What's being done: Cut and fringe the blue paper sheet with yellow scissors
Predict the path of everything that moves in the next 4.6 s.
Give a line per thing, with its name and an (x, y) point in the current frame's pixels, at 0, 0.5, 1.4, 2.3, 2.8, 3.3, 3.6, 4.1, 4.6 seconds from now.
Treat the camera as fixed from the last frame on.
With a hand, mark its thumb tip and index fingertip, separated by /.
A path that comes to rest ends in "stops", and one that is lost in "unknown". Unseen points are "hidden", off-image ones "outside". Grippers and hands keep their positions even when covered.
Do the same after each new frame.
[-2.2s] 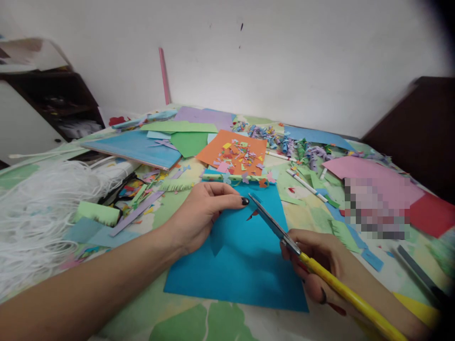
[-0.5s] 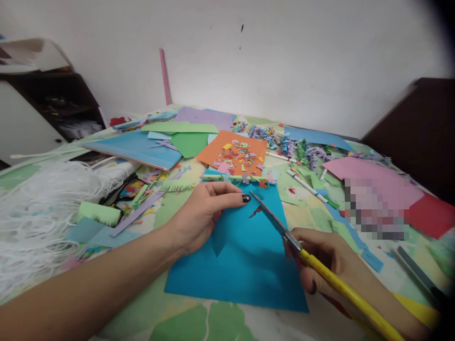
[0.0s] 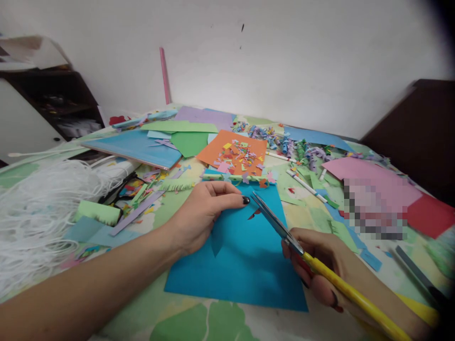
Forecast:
yellow-handled scissors: (316, 264) (323, 259) (322, 256) (333, 249) (331, 258) (326, 272) (324, 270) (322, 271) (320, 270)
small blue paper piece: (233, 218) (229, 209) (232, 210) (249, 221) (237, 220) (236, 225) stops
left hand: (258, 200)/(242, 202) (248, 190)/(237, 191) (251, 192)/(239, 195) (266, 215)/(255, 213) (258, 199)/(248, 199) (263, 202)/(251, 203) (266, 208)/(251, 210) stops
right hand: (313, 287)/(294, 266) (324, 273)/(296, 260) (313, 267)/(293, 255) (300, 239)/(295, 234) (306, 278)/(293, 253) (313, 291)/(297, 272) (312, 293)/(294, 269) (313, 291)/(290, 269) (312, 289)/(292, 267)

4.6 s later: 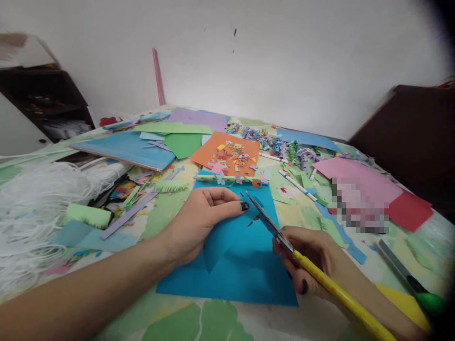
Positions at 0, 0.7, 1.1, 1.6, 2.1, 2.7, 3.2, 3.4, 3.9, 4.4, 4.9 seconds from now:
right hand: (297, 281)/(282, 263) (284, 280)/(286, 267) (280, 286)/(286, 267) (283, 282)/(287, 267) (285, 283)/(288, 268) (286, 296)/(289, 268) (290, 296)/(292, 269) (284, 297)/(293, 270) (281, 285)/(285, 266) (283, 277)/(282, 265) (285, 294)/(285, 265)

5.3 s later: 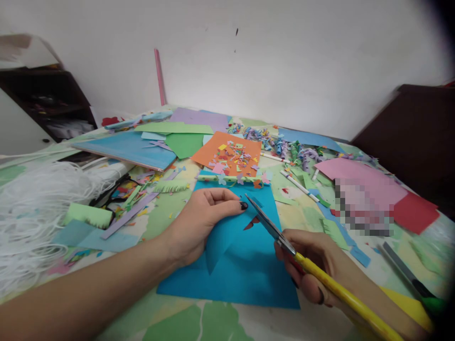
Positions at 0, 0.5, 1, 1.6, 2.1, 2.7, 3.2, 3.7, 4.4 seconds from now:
small blue paper piece: (228, 227) (228, 227) (227, 227) (227, 227) (228, 227) (228, 226) (227, 225) (237, 220) (234, 219)
right hand: (287, 310)/(295, 273) (280, 295)/(294, 274) (276, 280)/(285, 267) (279, 281)/(285, 269) (279, 291)/(283, 268) (283, 299)/(284, 269) (288, 298)/(284, 267) (300, 294)/(285, 272) (293, 297)/(287, 268)

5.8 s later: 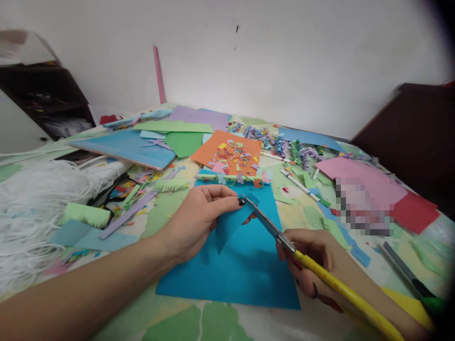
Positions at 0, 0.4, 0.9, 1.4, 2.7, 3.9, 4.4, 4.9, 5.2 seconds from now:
right hand: (287, 290)/(285, 267) (317, 288)/(287, 267) (307, 289)/(289, 268) (283, 292)/(285, 266) (282, 291)/(288, 264) (314, 287)/(289, 268) (301, 288)/(287, 268) (284, 293)/(288, 265) (278, 292)/(287, 265)

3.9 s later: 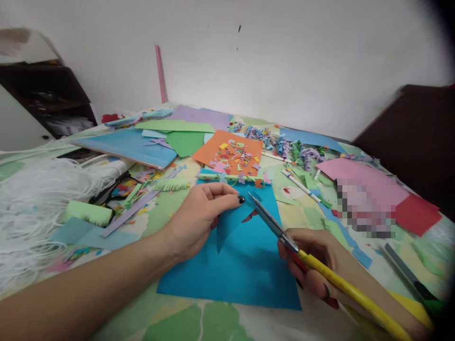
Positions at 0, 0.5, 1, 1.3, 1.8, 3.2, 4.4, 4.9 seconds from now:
right hand: (317, 288)/(290, 268) (304, 288)/(289, 269) (285, 293)/(289, 266) (280, 292)/(288, 266) (281, 289)/(290, 266) (278, 289)/(288, 266) (282, 292)/(287, 267) (276, 290)/(287, 267)

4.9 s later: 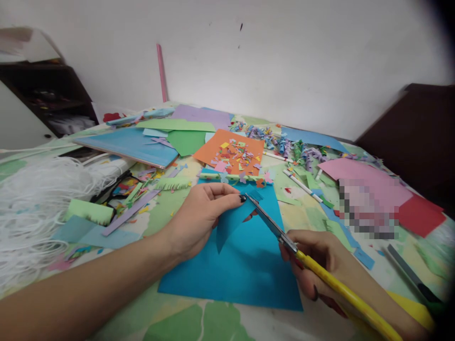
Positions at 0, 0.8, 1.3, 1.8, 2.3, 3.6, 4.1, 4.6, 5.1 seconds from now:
right hand: (278, 291)/(289, 268) (296, 295)/(290, 270) (281, 293)/(290, 268) (278, 287)/(288, 267) (282, 286)/(291, 266) (285, 294)/(289, 268) (282, 291)/(291, 270) (312, 294)/(294, 272) (283, 285)/(288, 268)

